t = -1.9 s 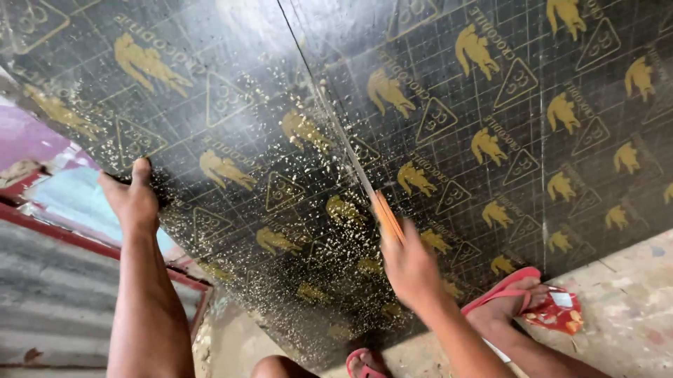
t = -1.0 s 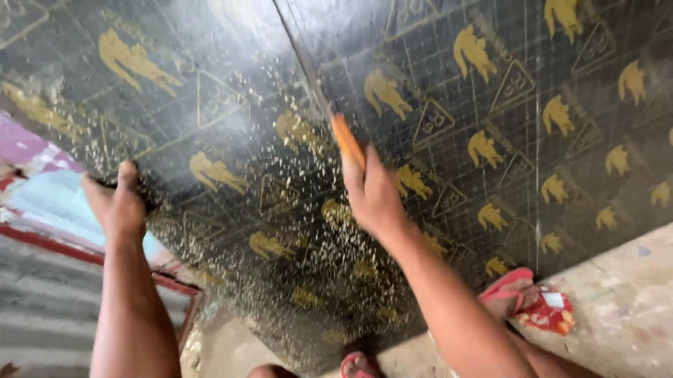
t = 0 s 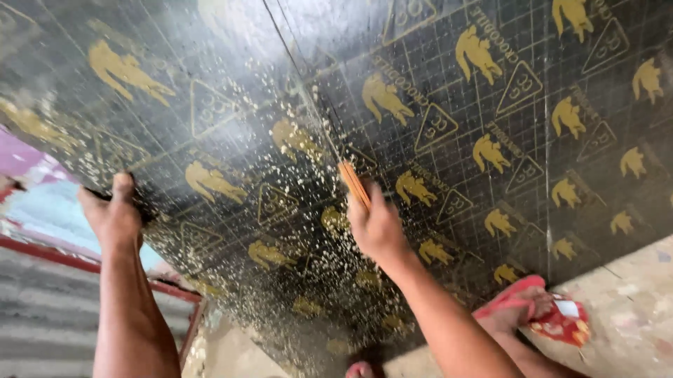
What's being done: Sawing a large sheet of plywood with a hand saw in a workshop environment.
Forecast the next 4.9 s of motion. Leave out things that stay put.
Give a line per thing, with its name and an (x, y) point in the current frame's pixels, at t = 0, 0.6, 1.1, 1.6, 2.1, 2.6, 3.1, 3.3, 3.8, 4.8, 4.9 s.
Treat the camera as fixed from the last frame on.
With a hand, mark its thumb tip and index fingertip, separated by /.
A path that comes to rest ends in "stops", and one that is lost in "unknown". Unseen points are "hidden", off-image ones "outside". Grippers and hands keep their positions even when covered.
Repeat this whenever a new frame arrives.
hand saw with orange handle: (336, 155) (328, 135) (379, 230) (356, 188) (316, 119) (311, 101) (334, 159) (314, 110) (329, 138) (369, 208) (327, 131)
left hand: (128, 176)/(80, 195) (127, 176)/(97, 186) (124, 181)/(101, 180) (125, 184)/(97, 179) (122, 179)/(103, 183) (124, 180)/(104, 184) (124, 182)/(90, 193) (125, 181)/(90, 190) (124, 180)/(92, 186) (124, 182)/(90, 192) (127, 182)/(90, 193)
right hand: (358, 208)/(355, 203) (346, 190)/(344, 186) (409, 291)/(411, 262) (392, 261)/(403, 209) (339, 182)/(345, 135) (331, 163)/(335, 116) (355, 213)/(357, 168) (333, 175)/(336, 126) (344, 185)/(351, 147) (384, 257)/(388, 213) (349, 188)/(352, 145)

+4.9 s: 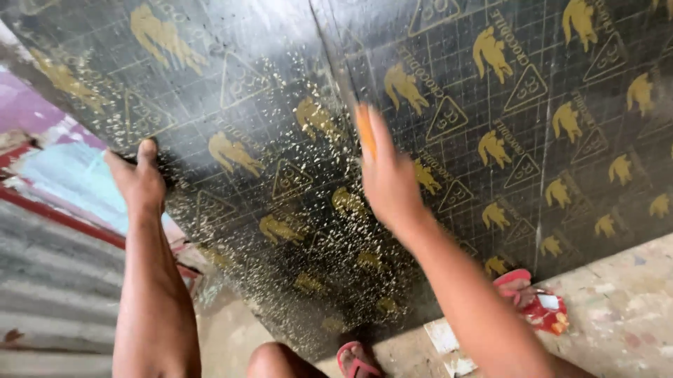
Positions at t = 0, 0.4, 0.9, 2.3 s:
hand saw with orange handle: (352, 101) (391, 200) (378, 155) (347, 92)
left hand: (151, 140)/(114, 149) (148, 141)/(128, 146) stops
right hand: (366, 157)/(374, 115) (405, 248)/(415, 208) (394, 213)/(403, 173) (358, 184)/(384, 145)

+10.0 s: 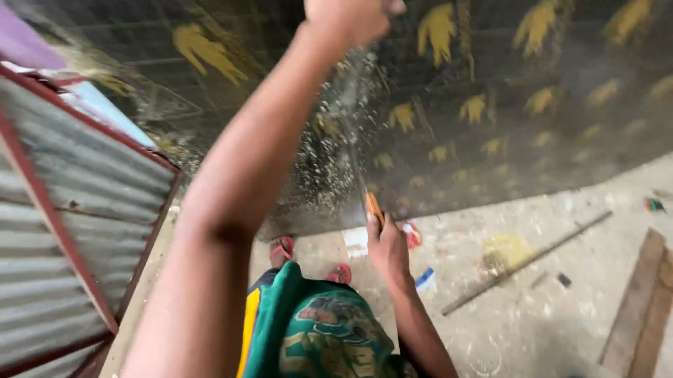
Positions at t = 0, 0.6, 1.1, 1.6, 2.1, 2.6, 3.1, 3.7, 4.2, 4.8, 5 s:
hand saw with orange handle: (364, 189) (361, 168) (367, 165) (368, 208) (360, 168) (360, 157) (362, 153) (372, 219) (369, 199) (366, 199) (362, 170)
large black plywood sheet with crocodile logos: (403, 115) (397, 111) (413, 142) (414, 131) (416, 121) (421, 116) (425, 123) (423, 133) (427, 127) (421, 134) (426, 122)
right hand: (372, 217)/(376, 225) (369, 199)/(370, 192) (370, 191)/(372, 203) (373, 236)/(375, 238) (367, 197)/(366, 198) (363, 185)/(366, 198) (358, 180)/(363, 191) (370, 253)/(376, 259) (367, 230)/(370, 231) (367, 229)/(370, 236) (357, 196)/(364, 204)

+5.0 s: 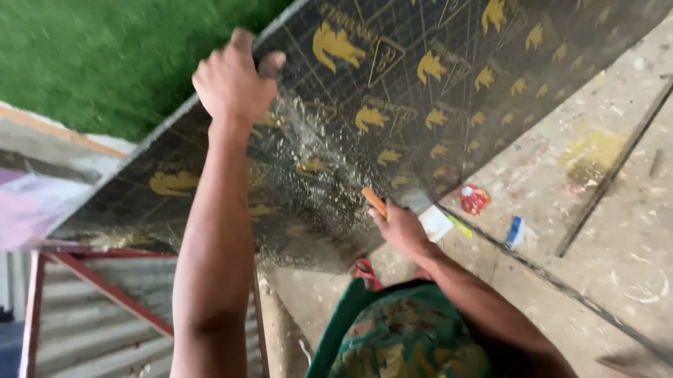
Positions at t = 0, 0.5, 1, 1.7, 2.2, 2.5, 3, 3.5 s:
hand saw with orange handle: (365, 190) (360, 187) (358, 184) (362, 186) (398, 223) (362, 185) (376, 202) (389, 212)
right hand: (374, 216)/(386, 217) (371, 209)/(381, 213) (365, 204)/(374, 201) (373, 210)/(382, 212) (410, 256)/(420, 257) (379, 213)/(389, 210) (387, 224)/(398, 231) (396, 238)/(409, 241)

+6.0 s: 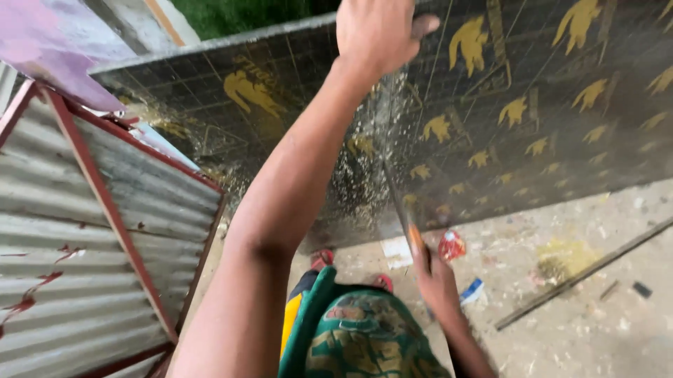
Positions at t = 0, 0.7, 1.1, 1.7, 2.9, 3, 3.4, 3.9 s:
hand saw with orange handle: (405, 218) (407, 221) (403, 208) (405, 221) (407, 227) (410, 227) (407, 211) (396, 190)
left hand: (435, 17)/(402, 14) (435, 23)/outside (434, 21)/(401, 20) (434, 21)/(404, 0) unknown
right hand: (419, 247)/(417, 246) (421, 248)/(414, 257) (410, 227)/(405, 236) (416, 251)/(414, 252) (419, 255)/(418, 254) (422, 259)/(419, 264) (410, 236)/(407, 248) (400, 214)/(396, 221)

